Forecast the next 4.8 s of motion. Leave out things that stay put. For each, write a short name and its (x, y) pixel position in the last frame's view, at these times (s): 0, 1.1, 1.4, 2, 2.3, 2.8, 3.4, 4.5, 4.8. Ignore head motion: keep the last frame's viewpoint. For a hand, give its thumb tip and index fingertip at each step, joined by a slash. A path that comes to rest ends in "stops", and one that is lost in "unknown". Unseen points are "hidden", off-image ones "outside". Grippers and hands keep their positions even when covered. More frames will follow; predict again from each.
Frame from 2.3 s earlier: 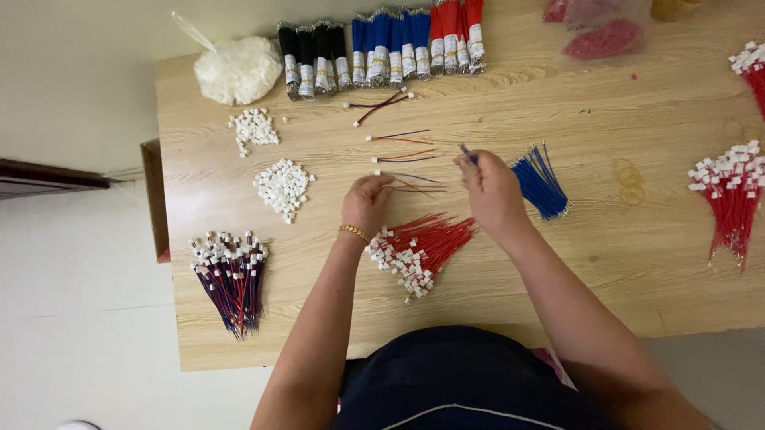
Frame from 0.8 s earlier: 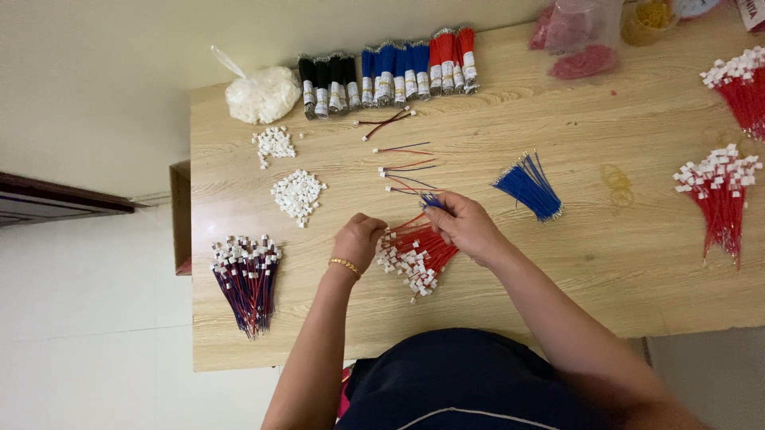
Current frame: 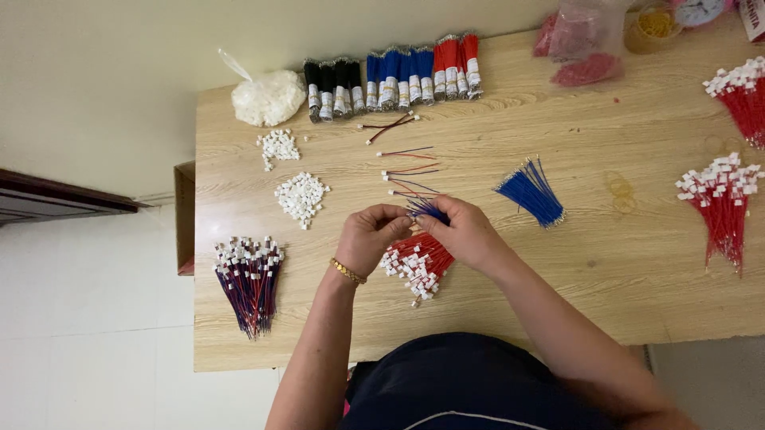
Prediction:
small bunch of blue wires: (429, 211) (425, 201) (425, 200) (423, 197) (421, 195) (457, 149) (424, 205) (428, 208) (430, 202)
wire lead with white connector: (412, 222) (404, 204) (405, 202) (405, 196) (405, 191) (406, 175) stops
wire lead with white connector: hidden hidden hidden hidden hidden (412, 211) (401, 228) (406, 216) (406, 206)
left hand: (411, 223)/(408, 214) (396, 205)/(397, 194) (400, 205)/(400, 193) (401, 200)/(401, 194) (402, 199)/(402, 193) (388, 177)/(385, 171) (379, 238)/(380, 233) (401, 215)/(404, 210) (394, 211)/(403, 200)
right hand: (418, 219)/(420, 215) (415, 209)/(420, 205) (412, 205)/(423, 204) (410, 201)/(418, 199) (411, 200)/(417, 196) (449, 151)/(447, 160) (421, 210)/(421, 214) (414, 217)/(421, 216) (415, 210)/(421, 205)

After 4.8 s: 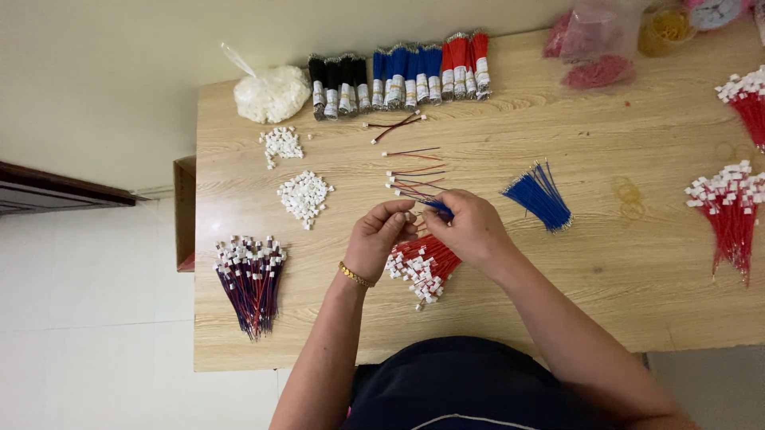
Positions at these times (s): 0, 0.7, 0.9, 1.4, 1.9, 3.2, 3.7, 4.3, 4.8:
small bunch of blue wires: (439, 208) (435, 206) (435, 208) (461, 170) (443, 202) (437, 214) (438, 209) stops
wire lead with white connector: (416, 213) (416, 208) (416, 209) (417, 195) (415, 203) (415, 203) hidden hidden hidden
left hand: (402, 215)/(410, 204) (401, 212)/(409, 207) (404, 214)/(409, 208) (399, 198)/(400, 193) (395, 242)/(391, 233) (417, 221)/(414, 215) (411, 223)/(414, 213) (407, 216)/(410, 207) (407, 215)/(411, 207)
right hand: (424, 215)/(430, 210) (420, 215)/(429, 209) (423, 217)/(431, 213) (455, 168)/(451, 178) (436, 208)/(439, 208) (428, 223)/(426, 217) (430, 212)/(433, 205) (425, 217)/(431, 207) (424, 214)/(433, 208)

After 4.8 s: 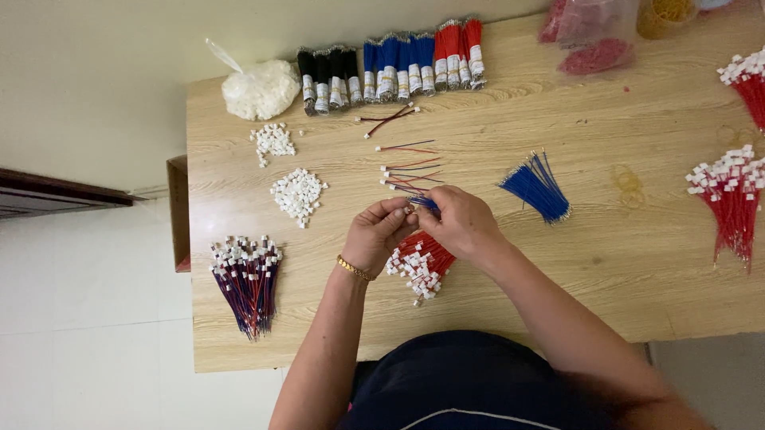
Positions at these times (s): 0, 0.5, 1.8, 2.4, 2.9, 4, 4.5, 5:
small bunch of blue wires: (428, 204) (418, 192) (434, 207) (440, 205) (436, 212) (431, 210) (429, 208) (429, 198)
wire lead with white connector: hidden hidden (403, 238) (406, 221) (415, 215) (410, 211) (413, 210) (412, 202)
left hand: (401, 212)/(405, 203) (404, 203)/(406, 195) (391, 241)/(391, 237) (392, 229)/(396, 222) (408, 218)/(407, 212) (404, 216)/(398, 195) (408, 214)/(402, 195) (408, 208)/(401, 190)
right hand: (417, 211)/(428, 204) (416, 199)/(420, 198) (435, 215)/(431, 210) (427, 215)/(427, 211) (421, 221)/(425, 211) (417, 216)/(425, 209) (421, 216)/(427, 208) (418, 206)/(427, 204)

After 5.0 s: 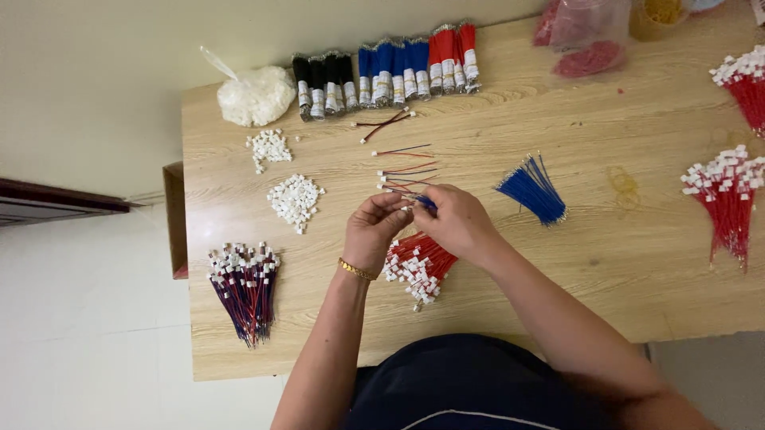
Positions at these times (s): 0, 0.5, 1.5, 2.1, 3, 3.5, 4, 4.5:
small bunch of blue wires: (427, 203) (425, 196) (427, 231) (441, 229) (439, 213) (433, 216) (431, 211) (432, 209)
pile of red wires with white connectors: (420, 265) (420, 265) (420, 268) (432, 289) stops
wire lead with white connector: hidden hidden (406, 238) (414, 230) (412, 216) stops
left hand: (406, 213)/(398, 195) (407, 206)/(402, 189) (395, 246)/(395, 240) (400, 238)/(403, 228) (402, 218)/(407, 207) stops
right hand: (415, 212)/(424, 210) (416, 205)/(421, 204) (429, 234)/(431, 231) (435, 238)/(434, 229) (420, 224)/(426, 218) (418, 221)/(424, 216) stops

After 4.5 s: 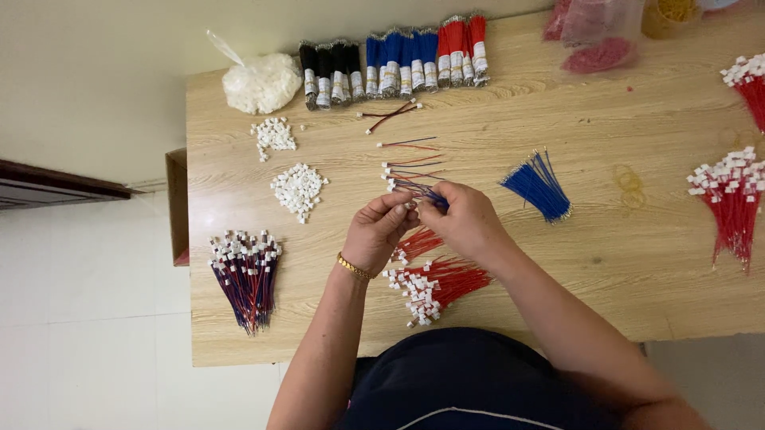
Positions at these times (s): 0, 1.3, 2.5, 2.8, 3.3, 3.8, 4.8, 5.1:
small bunch of blue wires: (436, 199) (440, 196) (440, 205) (436, 204) (436, 205) (430, 204) (432, 204) (444, 178)
wire lead with white connector: hidden (407, 229) (418, 211) (415, 211) (417, 211) (417, 210) (418, 206) (421, 195)
left hand: (403, 207)/(409, 196) (389, 236)/(390, 228) (405, 209)/(412, 204) (403, 207)/(413, 203) (405, 207)/(414, 201) (404, 206)/(414, 201) (409, 207)/(414, 200) (409, 197)/(410, 191)
right hand: (419, 208)/(427, 207) (440, 206)/(439, 202) (425, 211)/(426, 207) (421, 213)/(427, 208) (422, 213)/(430, 213) (421, 211)/(431, 211) (418, 214)/(426, 212) (438, 185)/(438, 190)

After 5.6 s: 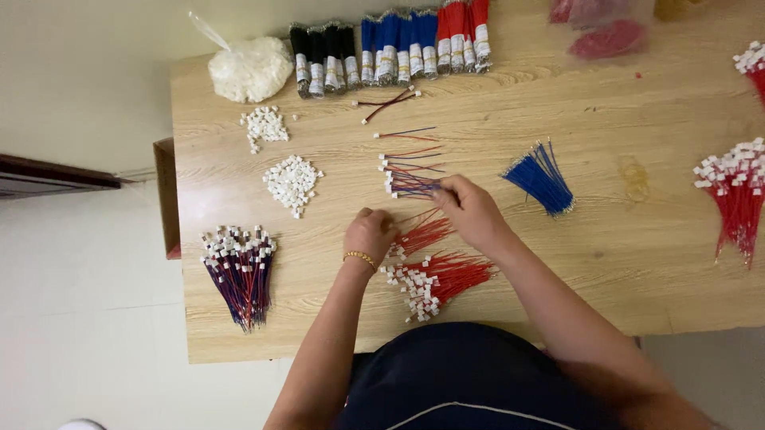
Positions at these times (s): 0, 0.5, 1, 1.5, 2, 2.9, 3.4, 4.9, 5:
small bunch of blue wires: (435, 188) (431, 202) (434, 207) (429, 207) (427, 211) (430, 203) (437, 177) (424, 212) (422, 211)
wire lead with white connector: (410, 220) (412, 217) (414, 215) (406, 210) (406, 214) (410, 208) (415, 201) (418, 186) (418, 186)
left hand: (396, 231)/(390, 222) (400, 217)/(397, 210) (408, 213)/(406, 206) (396, 211)/(397, 198) (397, 214)/(397, 201) (402, 211)/(400, 199) (394, 198)/(391, 187) (411, 239)/(407, 233) (411, 241)/(407, 235)
right hand: (436, 198)/(438, 197) (423, 211)/(425, 205) (423, 221)/(423, 214) (419, 212)/(420, 206) (412, 217)/(420, 211) (416, 211)/(423, 209) (435, 180)/(432, 175) (426, 219)/(425, 211) (428, 219)/(430, 213)

